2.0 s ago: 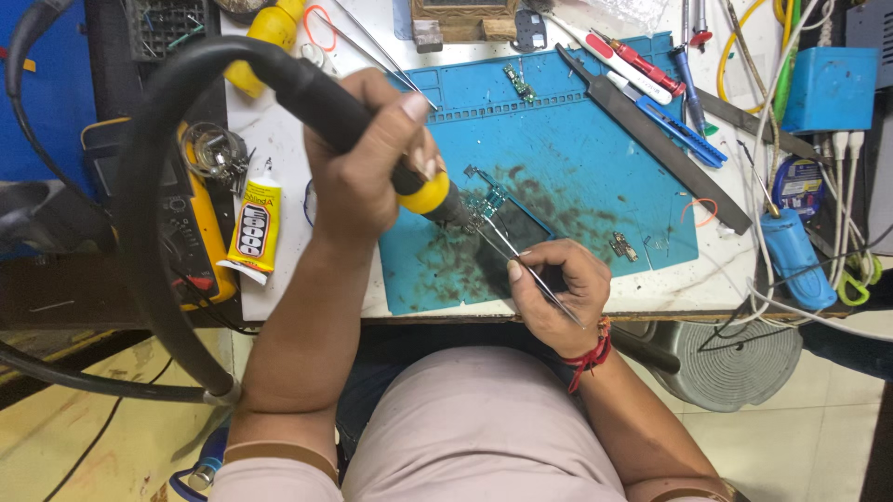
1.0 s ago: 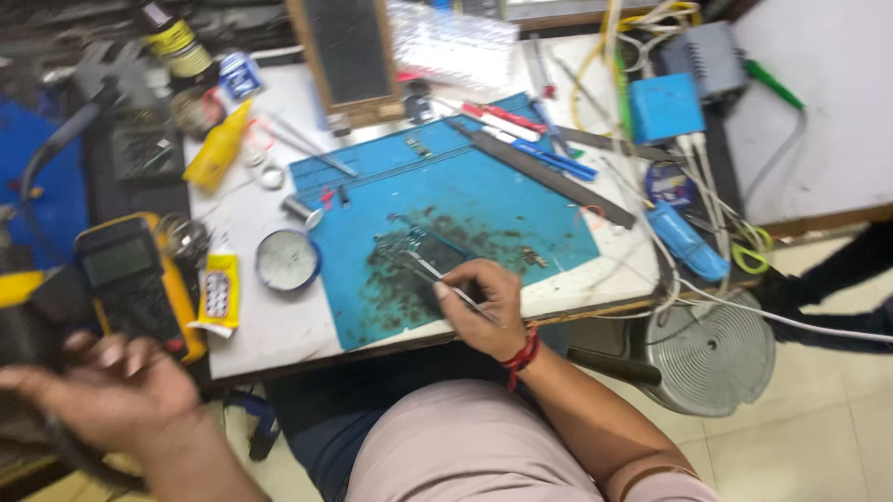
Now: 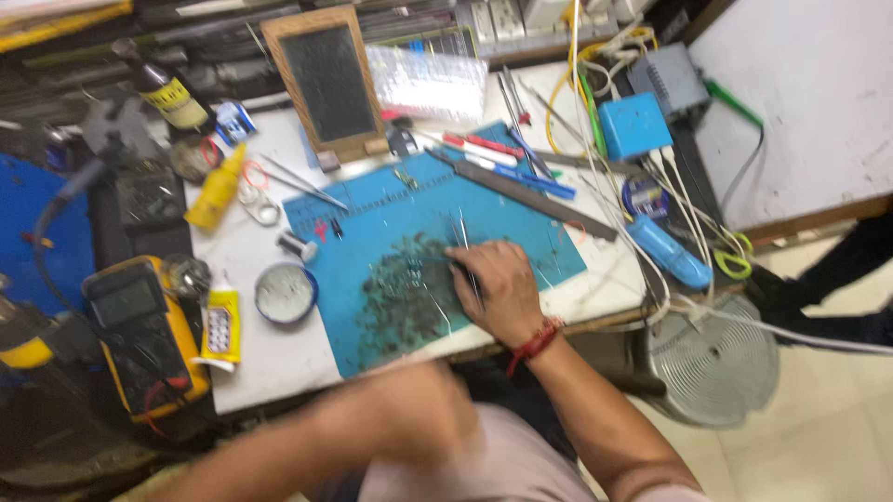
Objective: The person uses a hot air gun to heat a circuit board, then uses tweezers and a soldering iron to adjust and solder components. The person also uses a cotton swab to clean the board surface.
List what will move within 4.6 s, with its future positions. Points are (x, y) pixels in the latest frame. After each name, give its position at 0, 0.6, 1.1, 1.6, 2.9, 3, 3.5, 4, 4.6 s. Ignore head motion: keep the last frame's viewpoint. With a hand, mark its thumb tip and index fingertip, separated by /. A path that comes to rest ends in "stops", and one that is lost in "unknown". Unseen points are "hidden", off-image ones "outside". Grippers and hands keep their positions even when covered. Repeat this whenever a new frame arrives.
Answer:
metal tweezers: (469, 258) (451, 246) (463, 241) (469, 293) (476, 327) (476, 327) (478, 320) (471, 312) (478, 322)
blue-green phone circuit board: (424, 272) (424, 272) (424, 272) (424, 272) (417, 287) stops
left hand: (462, 425)/(444, 423) (449, 383)/(442, 383) (393, 315)/(376, 300) (399, 307)/(384, 287) (419, 324)/(409, 312) (419, 325)/(409, 311) (412, 320)/(391, 278) (421, 315)/(386, 276) (431, 334)/(415, 311)
right hand: (456, 272)/(451, 254) (453, 262)/(436, 238) (444, 260)/(445, 233) (457, 300)/(462, 276) (456, 317)/(464, 313) (455, 318)/(464, 314) (466, 312)/(472, 309) (452, 307)/(455, 294) (456, 313)/(463, 307)

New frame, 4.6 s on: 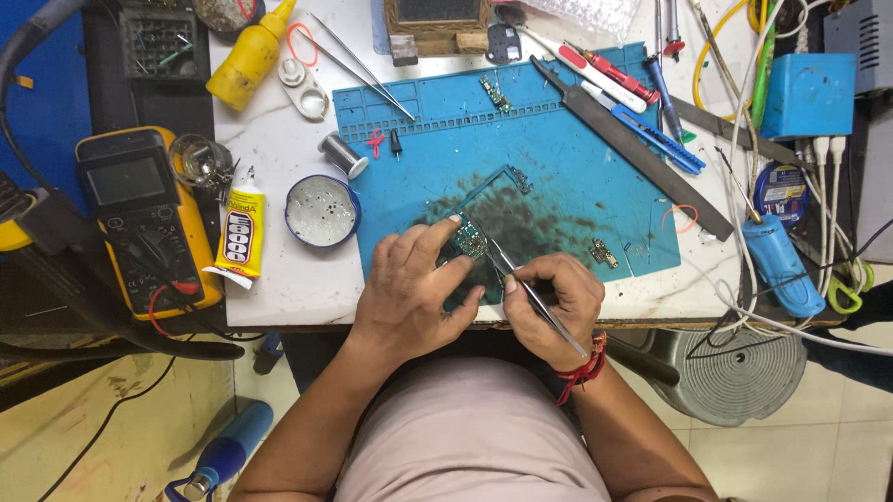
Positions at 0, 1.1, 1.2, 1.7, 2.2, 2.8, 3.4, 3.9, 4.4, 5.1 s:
metal tweezers: (536, 296) (537, 296) (536, 297) (536, 297) (537, 297) (537, 298) (536, 297) (534, 298) (501, 324) (391, 234)
left hand: (478, 294)/(466, 265) (481, 291)/(464, 266) (480, 290)/(464, 267) (479, 290)/(465, 265) (480, 292)/(464, 267) (479, 290)/(465, 265) (480, 290)/(465, 263) (480, 289)/(466, 262) (473, 308)/(489, 287) (430, 241)/(422, 225)
right hand: (513, 277)/(523, 274) (512, 277)/(525, 274) (513, 277)/(523, 274) (513, 277)/(523, 275) (513, 278)/(524, 275) (514, 279)/(525, 276) (513, 280)/(524, 275) (513, 278)/(524, 275) (487, 315)/(503, 305) outside

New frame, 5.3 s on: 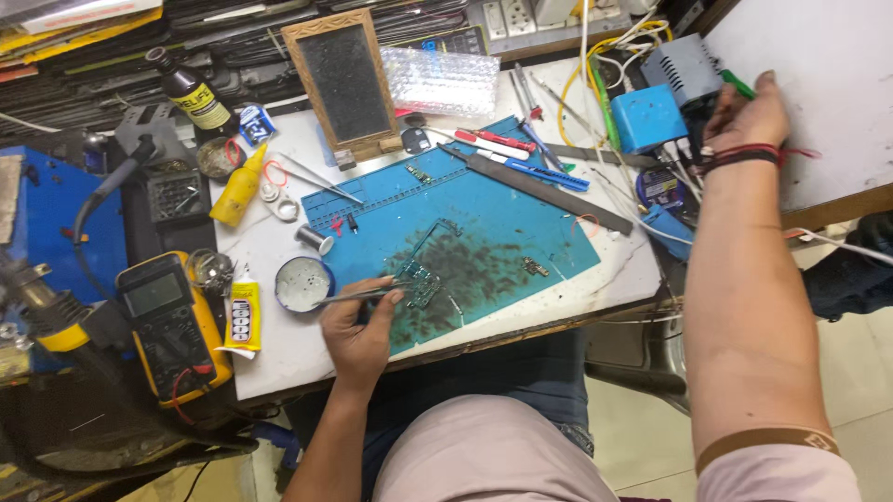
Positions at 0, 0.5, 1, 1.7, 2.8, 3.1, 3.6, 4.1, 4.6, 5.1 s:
metal tweezers: (367, 293) (353, 311) (386, 304) (389, 307) stops
green soldering iron: (737, 84) (660, 209) (500, 317) (497, 322) stops
left hand: (398, 293)/(387, 279) (396, 303)/(388, 291) (417, 298)/(410, 286) (421, 298)/(415, 294) stops
right hand: (780, 43)/(741, 62) (635, 182)/(658, 182) (485, 308)/(488, 300) (481, 312)/(491, 313) stops

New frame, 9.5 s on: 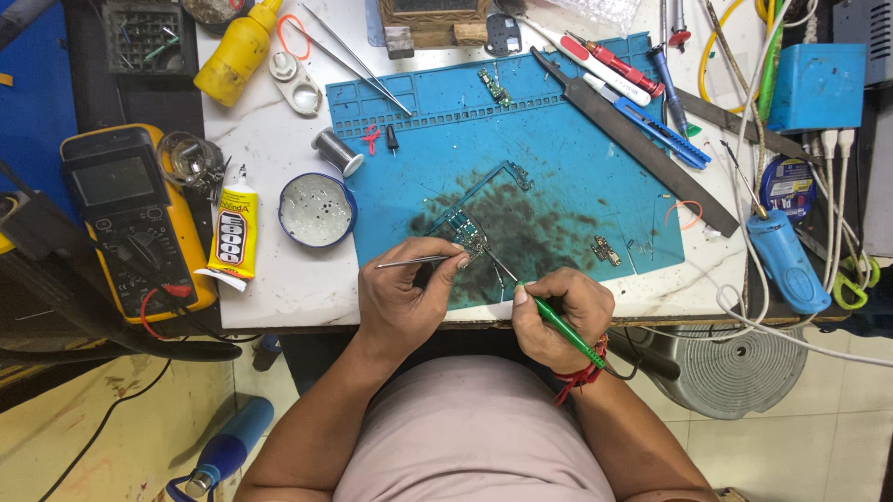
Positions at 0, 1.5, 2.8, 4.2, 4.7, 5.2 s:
metal tweezers: (423, 259) (423, 260) (370, 253) (393, 250) stops
green soldering iron: (544, 308) (545, 310) (509, 231) (535, 297) stops
left hand: (464, 257)/(457, 251) (463, 257)/(457, 253) (413, 249)/(400, 239) (438, 238)/(427, 240) stops
right hand: (521, 285)/(535, 290) (521, 287)/(536, 293) (483, 259)/(476, 191) (507, 278)/(524, 275) stops

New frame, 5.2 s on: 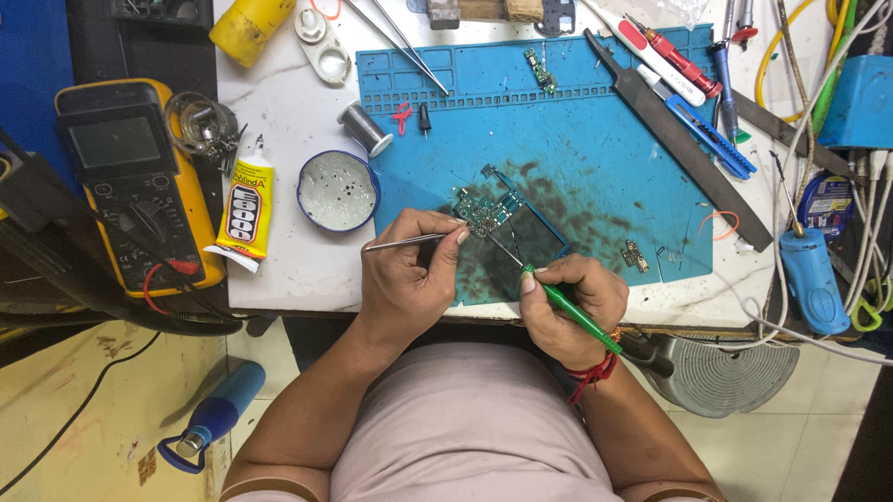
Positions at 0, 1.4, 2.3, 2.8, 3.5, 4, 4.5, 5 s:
green soldering iron: (555, 296) (556, 295) (672, 214) (557, 291) stops
right hand: (529, 273)/(544, 274) (530, 267)/(546, 273) (636, 188)/(639, 193) (532, 271)/(544, 271) stops

